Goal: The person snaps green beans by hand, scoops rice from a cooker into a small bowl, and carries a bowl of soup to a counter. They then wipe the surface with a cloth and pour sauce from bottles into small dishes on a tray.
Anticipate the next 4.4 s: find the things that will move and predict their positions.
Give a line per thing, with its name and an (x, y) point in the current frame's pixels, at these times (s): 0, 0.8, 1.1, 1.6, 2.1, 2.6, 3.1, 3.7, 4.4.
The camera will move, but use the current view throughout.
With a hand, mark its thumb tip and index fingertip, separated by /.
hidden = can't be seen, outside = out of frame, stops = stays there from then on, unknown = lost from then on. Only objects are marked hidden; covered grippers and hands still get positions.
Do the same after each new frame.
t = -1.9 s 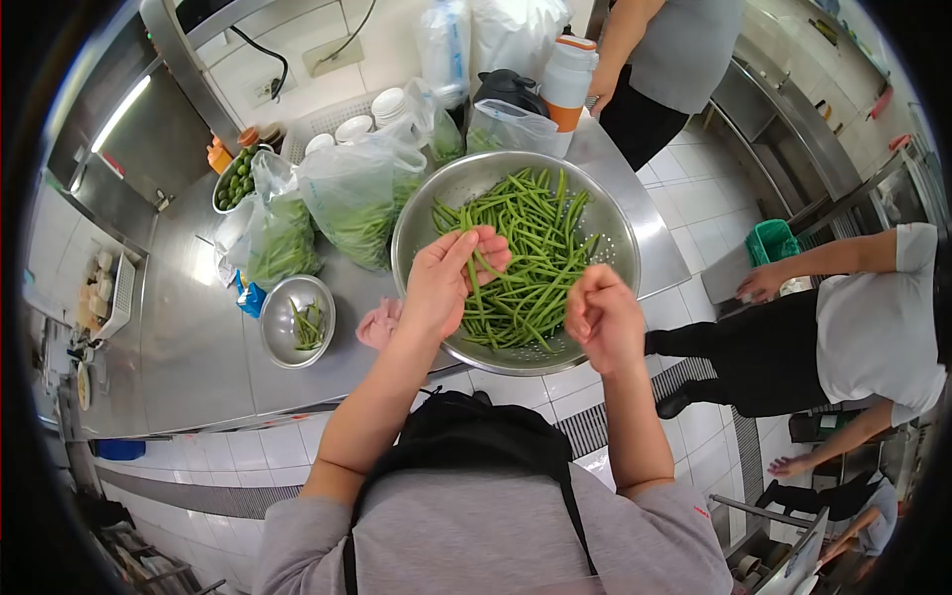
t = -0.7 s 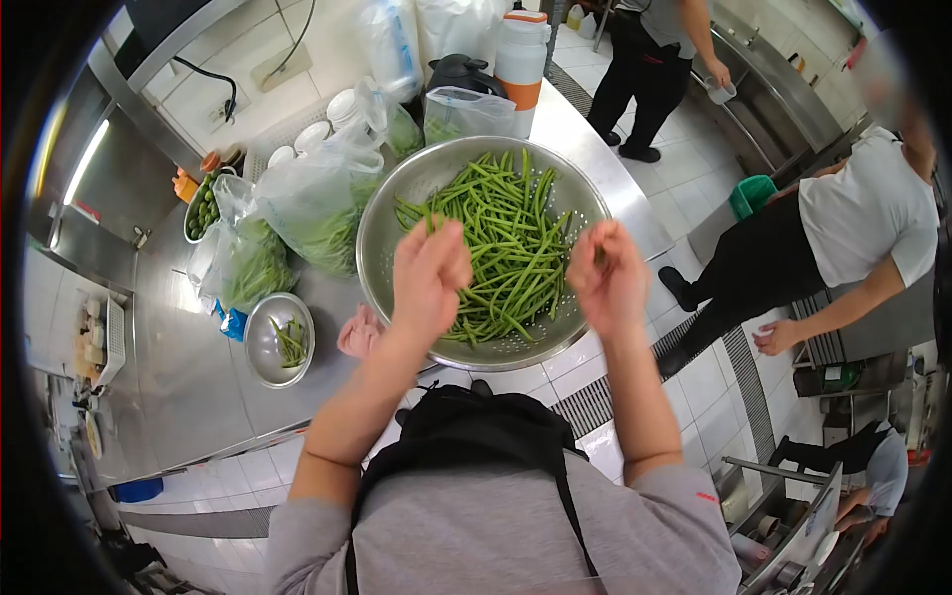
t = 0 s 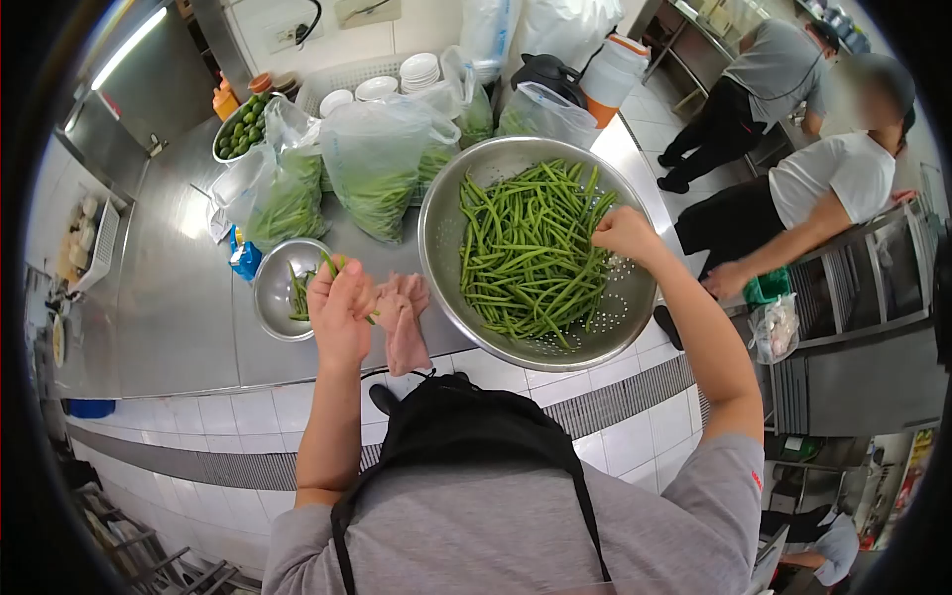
bunch of green beans: (336, 277) (367, 343) (360, 347) (377, 335) (363, 313) (364, 354) (464, 231) (484, 253) (241, 290)
left hand: (350, 260)/(351, 273) (389, 339)/(381, 359) (378, 340)/(379, 356) (400, 330)/(396, 348) (386, 306)/(390, 317) (384, 348)/(377, 370) (487, 226)/(477, 208) (494, 261)/(487, 255) (242, 269)/(248, 268)
right hand: (594, 231)/(598, 229) (248, 265)/(243, 262) (310, 167)/(322, 163) (512, 199)/(531, 197) (418, 209)/(422, 214) (482, 194)/(494, 191) (496, 213)/(499, 215) (544, 217)/(522, 190) (278, 277)/(273, 266)

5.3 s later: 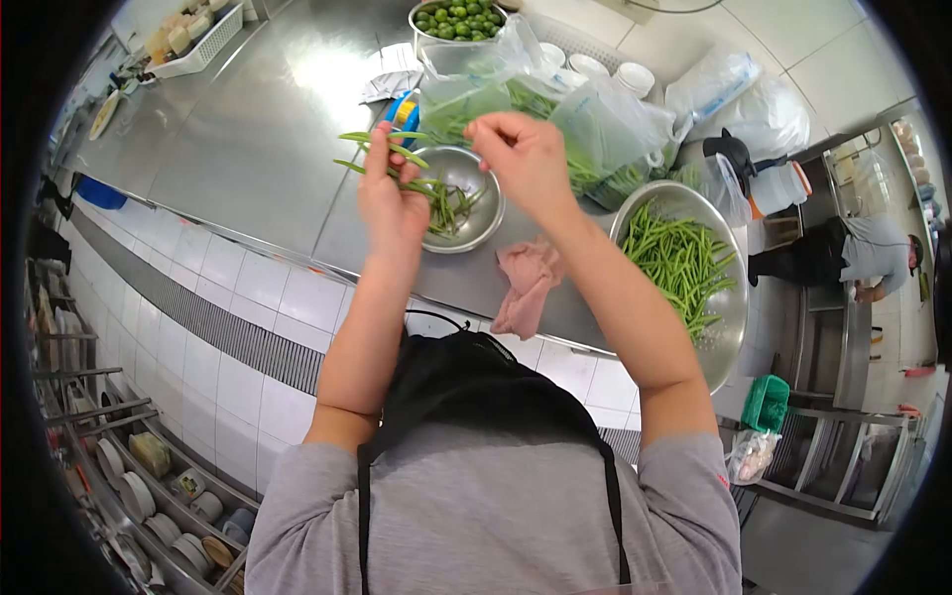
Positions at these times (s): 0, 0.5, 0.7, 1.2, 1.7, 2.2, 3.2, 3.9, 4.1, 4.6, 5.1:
bunch of green beans: (387, 156) (445, 195) (514, 172) (723, 289) (717, 269) (692, 264) (726, 228) (717, 246) (715, 240) (714, 237) (725, 247)
left hand: (371, 130)/(388, 122) (431, 160)/(441, 157) (534, 176)/(547, 171) (726, 302)/(730, 279) (726, 285)/(718, 291) (703, 280)/(692, 284) (739, 243)/(733, 249) (729, 263)/(720, 273) (728, 261)/(720, 263) (730, 254)/(727, 259) (739, 257)/(742, 268)
right hand: (465, 137)/(464, 134) (694, 230)/(692, 223) (683, 294)/(683, 287) (744, 307)/(745, 299) (782, 301)/(795, 281) (761, 292)/(764, 282) (736, 306)/(729, 302) (750, 268)/(732, 268) (705, 285)/(699, 284) (713, 291)/(715, 288) (730, 297)/(726, 298)

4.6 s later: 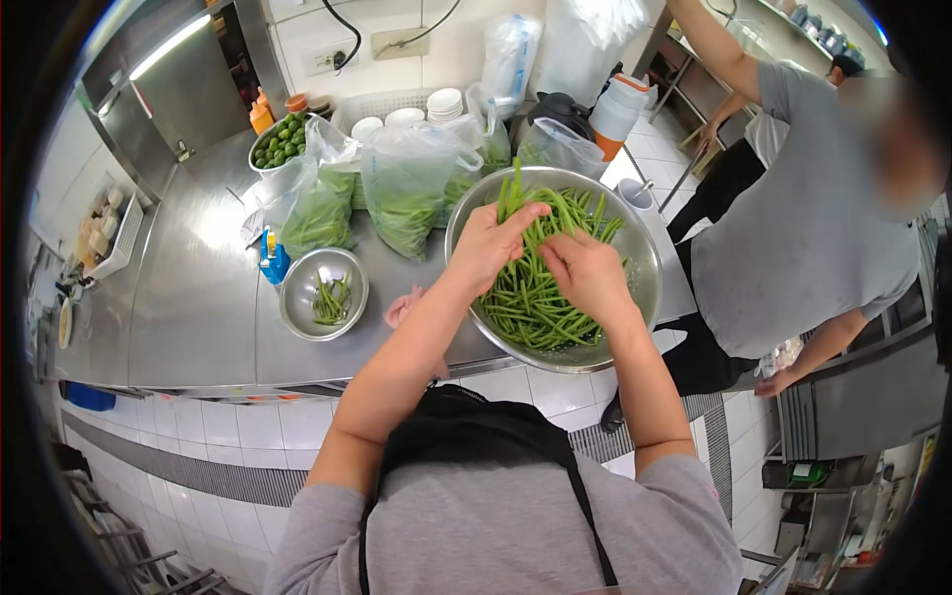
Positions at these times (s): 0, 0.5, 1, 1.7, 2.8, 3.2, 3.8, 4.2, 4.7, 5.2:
bunch of green beans: (512, 198) (512, 201) (447, 216) (221, 297) (275, 287) (334, 278) (350, 272) (361, 260) (344, 263) (276, 290)
left hand: (534, 202)/(543, 207) (532, 199)/(547, 206) (440, 196)/(456, 203) (208, 285)/(215, 282) (282, 265)/(295, 259) (347, 251)/(359, 256) (368, 242)/(383, 249) (384, 237)/(397, 237) (369, 252)/(383, 257) (293, 274)/(308, 286)
right hand: (549, 244)/(554, 240) (559, 239)/(558, 242) (550, 233)/(543, 242) (299, 246)/(295, 257) (534, 252)/(555, 253) (551, 254)/(570, 250) (518, 253)/(519, 249) (532, 216)/(533, 208) (419, 229)/(420, 231) (326, 247)/(321, 238)

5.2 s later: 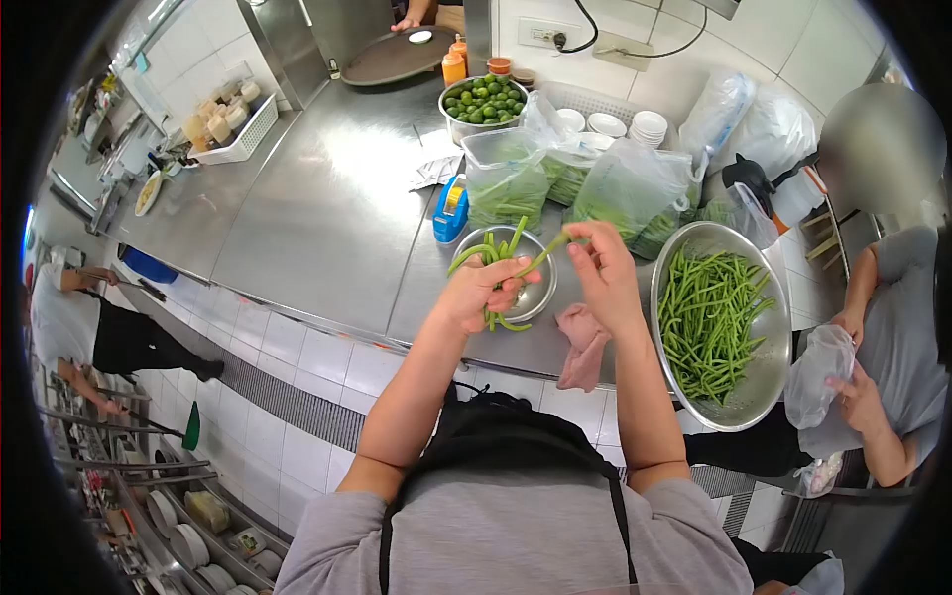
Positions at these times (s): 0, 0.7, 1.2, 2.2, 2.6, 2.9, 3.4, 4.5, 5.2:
bunch of green beans: (494, 263) (417, 255) (474, 252) (526, 260) (532, 260) (506, 257) (425, 255) (411, 281) (411, 281)
pink cloth: (582, 344) (582, 344) (582, 344) (582, 344) (582, 344) (582, 344) (582, 344) (582, 344) (466, 364)
left hand: (524, 256)/(532, 273) (444, 224)/(457, 239) (504, 226)/(516, 240) (555, 242)/(566, 256) (560, 244)/(569, 260) (532, 243)/(545, 253) (431, 260)/(424, 247) (532, 238)/(524, 236) (413, 391)/(427, 356)
right hand: (572, 243)/(567, 231) (540, 270)/(537, 248) (732, 319)/(736, 316) (688, 339)/(691, 324) (687, 312)/(686, 305) (676, 326)/(671, 322) (676, 337)/(671, 330) (692, 292)/(698, 272) (430, 357)/(435, 364)

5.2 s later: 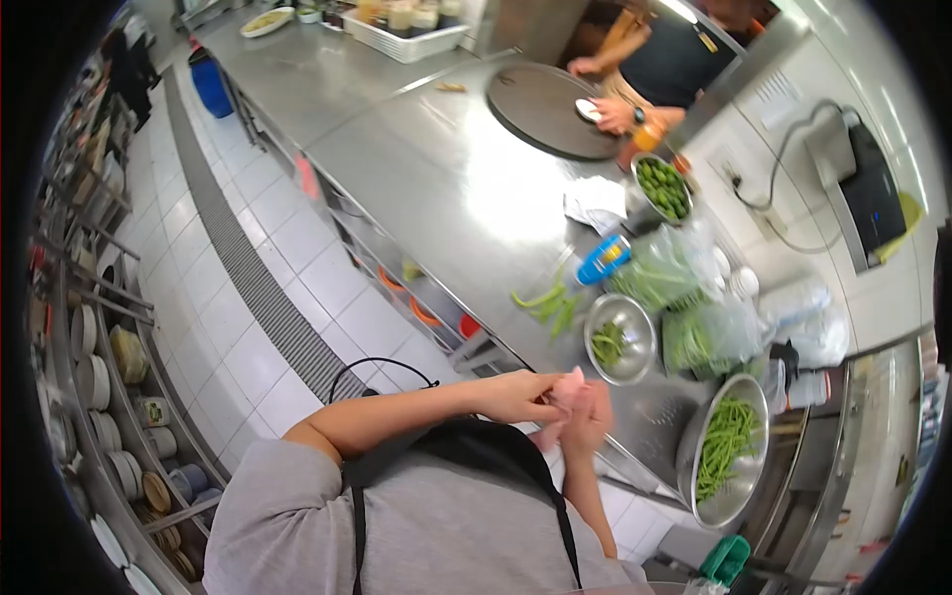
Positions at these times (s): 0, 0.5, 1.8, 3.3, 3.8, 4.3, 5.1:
pink cloth: (567, 399) (450, 246) hidden hidden hidden hidden hidden
small wooden clothespin: (451, 88) (451, 88) (239, 128) hidden hidden hidden hidden
left hand: (554, 412)/(569, 385) (354, 289)/(373, 265) (98, 190)/(102, 188) (150, 89)/(152, 90) (149, 67)/(152, 65) (175, 35)/(177, 35) (182, 31)/(185, 31)
right hand: (570, 387)/(569, 394) (434, 184)/(441, 173) (247, 129)/(243, 131) (202, 97)/(202, 104) (215, 30)/(219, 24) outside outside

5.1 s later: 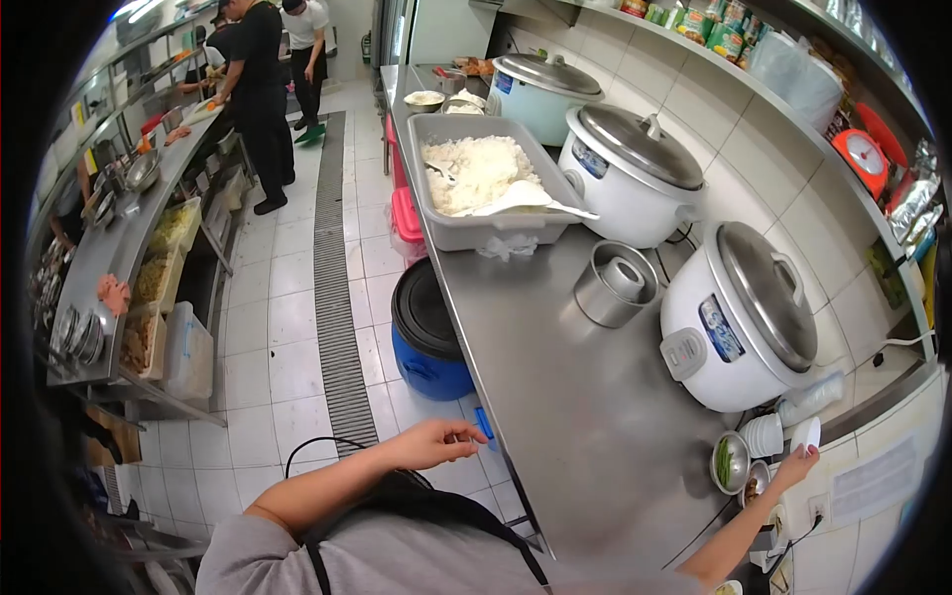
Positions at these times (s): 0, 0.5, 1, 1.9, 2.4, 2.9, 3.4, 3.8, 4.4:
small white bowl: (806, 437) (540, 281) (459, 176) (451, 151) (448, 148) (445, 154) (441, 156) (437, 159) (445, 152)
steel rice cooker lid: (640, 144) (640, 144) (637, 143) (755, 252) (767, 254) stops
white rice paddle: (544, 202) (544, 202) (544, 202) (544, 202) (544, 202) (600, 147) (671, 159) (662, 167) (634, 170)
left hand: (476, 449)/(485, 441) (510, 236)/(559, 258) (434, 144)/(479, 152) (436, 137)/(467, 137) (431, 134)/(460, 135) (428, 138)/(460, 139) (433, 143)/(454, 144) (425, 146)/(455, 144) (432, 137)/(460, 138)
right hand: (803, 442)/(812, 443) (553, 308)/(559, 275) (653, 116)/(661, 123) (774, 216)/(784, 228) (657, 149)/(660, 149) (629, 144)/(629, 146) (683, 161)/(684, 164) (672, 165)/(674, 167) (646, 168)/(644, 167)

